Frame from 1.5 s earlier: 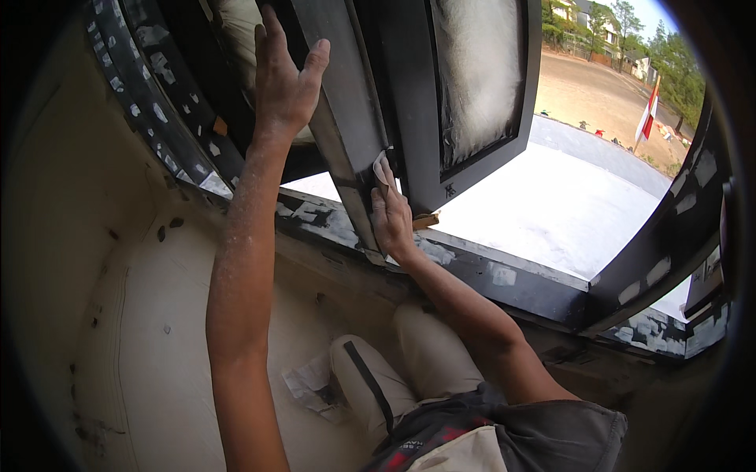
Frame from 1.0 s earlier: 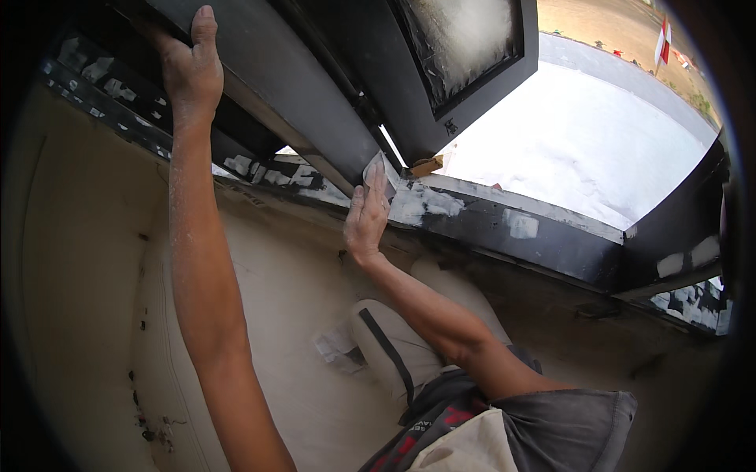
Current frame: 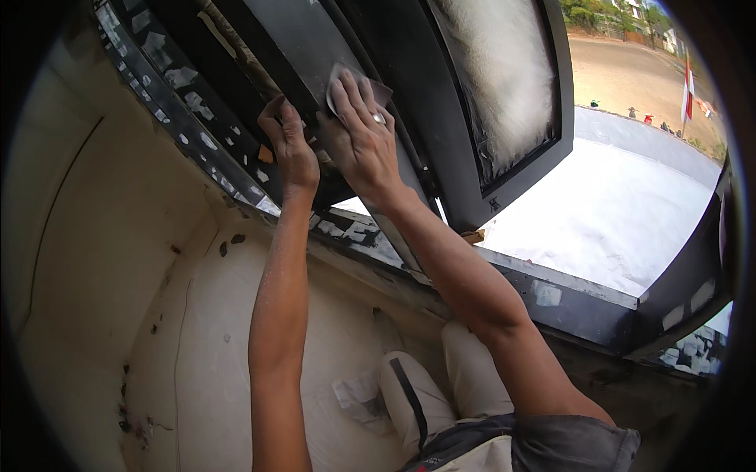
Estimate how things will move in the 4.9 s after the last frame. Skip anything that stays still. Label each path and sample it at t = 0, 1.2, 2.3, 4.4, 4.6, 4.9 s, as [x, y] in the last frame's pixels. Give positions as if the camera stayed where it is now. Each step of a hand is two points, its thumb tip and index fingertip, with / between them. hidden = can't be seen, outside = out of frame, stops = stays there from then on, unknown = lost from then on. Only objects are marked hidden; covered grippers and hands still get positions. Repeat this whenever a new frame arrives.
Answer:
folded gray sandpaper: [356, 94] [345, 89] [442, 237] [430, 238] [438, 247] [434, 248]
left hand: [283, 104]/[277, 96] [273, 12]/[243, 21] [318, 44]/[250, 30] [303, 49]/[265, 39] [306, 43]/[267, 32] [305, 51]/[266, 36]
right hand: [331, 127]/[338, 85] [321, 127]/[320, 84] [422, 247]/[434, 226] [415, 244]/[421, 227] [429, 251]/[438, 237] [420, 252]/[433, 237]

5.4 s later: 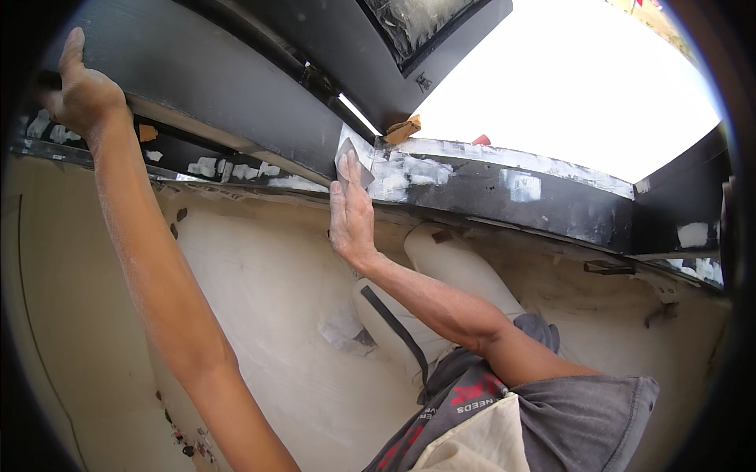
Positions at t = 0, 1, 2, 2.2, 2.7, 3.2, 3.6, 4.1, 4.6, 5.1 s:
folded gray sandpaper: [353, 164] [372, 134] [312, 134] [376, 154] [408, 199] [392, 204] [391, 215] [402, 214] [399, 184] [409, 175]
right hand: [341, 171]/[353, 145] [359, 136]/[372, 124] [300, 163]/[303, 131] [396, 135]/[377, 134] [406, 184]/[403, 175] [393, 199]/[392, 193] [389, 209]/[391, 206] [396, 197]/[395, 197] [439, 166]/[441, 140] [421, 177]/[420, 160]

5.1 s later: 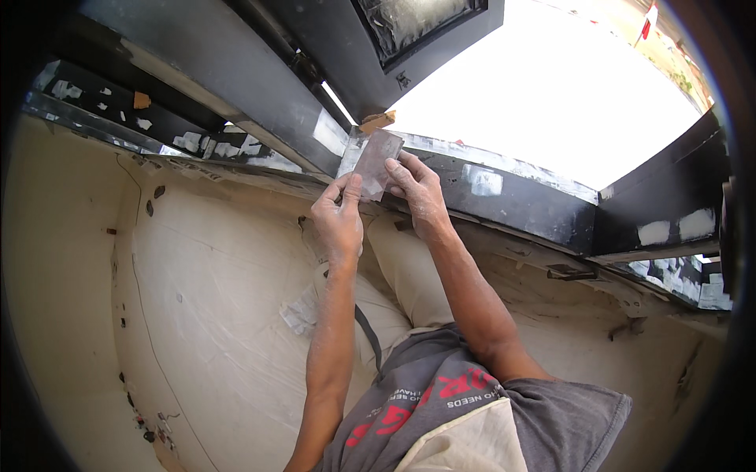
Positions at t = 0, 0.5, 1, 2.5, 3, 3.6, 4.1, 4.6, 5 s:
folded gray sandpaper: [377, 164] [366, 187] [353, 186] [373, 191] [371, 198] [371, 157] [367, 149] [367, 145] [368, 141]
left hand: [356, 175]/[357, 178] [353, 172]/[352, 170] [334, 173]/[335, 172] [366, 174]/[361, 168] [353, 179]/[353, 167] [153, 8]/[103, 28] outside/[103, 18] outside/[96, 22] [159, 0]/[91, 29]
right hand: [387, 166]/[390, 153] [372, 183]/[375, 182] [357, 198]/[356, 199] [364, 187]/[370, 186] [366, 186]/[364, 186] [371, 152]/[384, 159] [368, 136]/[382, 138] stops

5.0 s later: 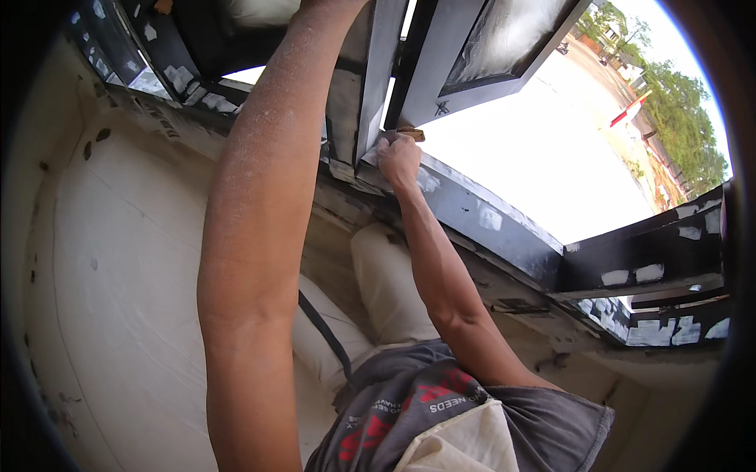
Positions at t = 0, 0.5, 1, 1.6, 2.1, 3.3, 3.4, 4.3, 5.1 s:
folded gray sandpaper: [378, 149] [381, 150] [366, 164] [359, 174] [356, 181] [359, 138] [375, 120] [368, 120] [369, 118]
right hand: [379, 141]/[389, 147] [382, 142]/[385, 148] [371, 148]/[381, 153] [359, 168]/[373, 172] [360, 165]/[371, 164] [344, 145]/[361, 136] [360, 131]/[373, 124] [353, 130]/[366, 121] [349, 136]/[365, 123]

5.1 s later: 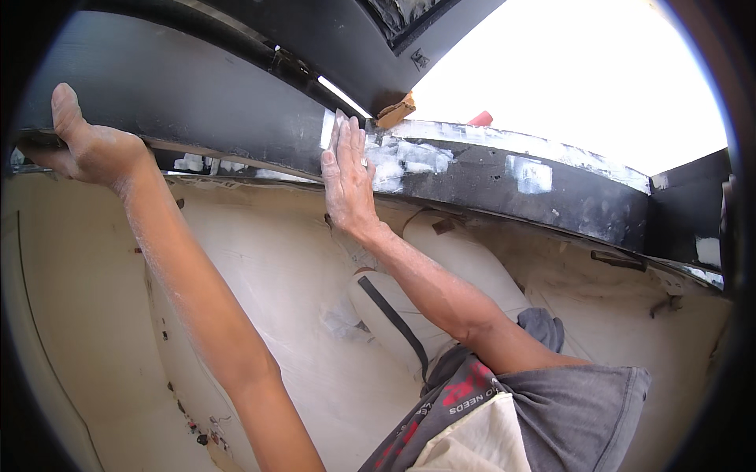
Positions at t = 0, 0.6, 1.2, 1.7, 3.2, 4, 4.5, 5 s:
folded gray sandpaper: [340, 125] [350, 129] [348, 135] [374, 156] [339, 162] [334, 148] [318, 144] [349, 158]
right hand: [324, 162]/[345, 128] [329, 151]/[355, 125] [339, 149]/[347, 122] [373, 135]/[372, 132] [355, 191]/[341, 148] [307, 169]/[337, 138] [297, 164]/[329, 133] [325, 174]/[349, 150]

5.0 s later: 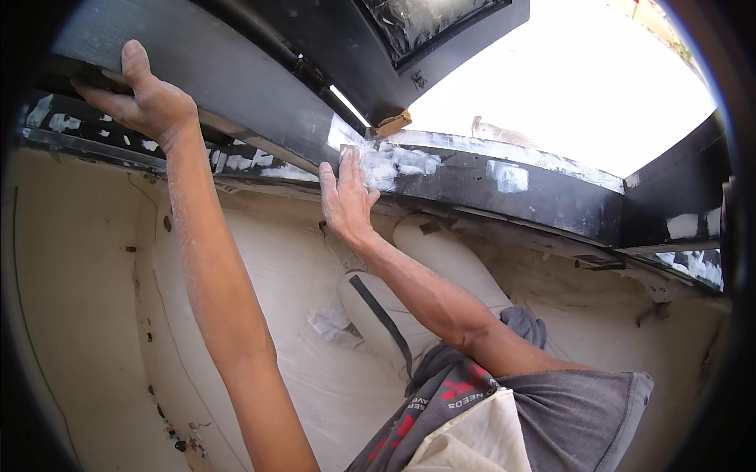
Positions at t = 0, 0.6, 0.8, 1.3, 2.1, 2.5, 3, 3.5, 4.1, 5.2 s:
folded gray sandpaper: [348, 157] [343, 171] [342, 172] [368, 173] [382, 163] [379, 154] [379, 148] [377, 156] [378, 147] [374, 161]
left hand: [139, 43]/[83, 73] [344, 191]/[326, 183] [339, 188]/[332, 184] [364, 196]/[379, 187] [368, 175]/[377, 175] [367, 168]/[375, 163] [373, 156]/[380, 152] [368, 170]/[375, 157] [369, 161]/[368, 155] [212, 143]/[190, 143]
right hand: [326, 168]/[348, 151] [351, 177]/[350, 151] [348, 177]/[359, 147] [370, 186]/[375, 160] [383, 153]/[386, 143] [376, 145]/[387, 145] [376, 132]/[392, 128] [373, 142]/[389, 136] [377, 135]/[389, 136] [371, 142]/[384, 142]

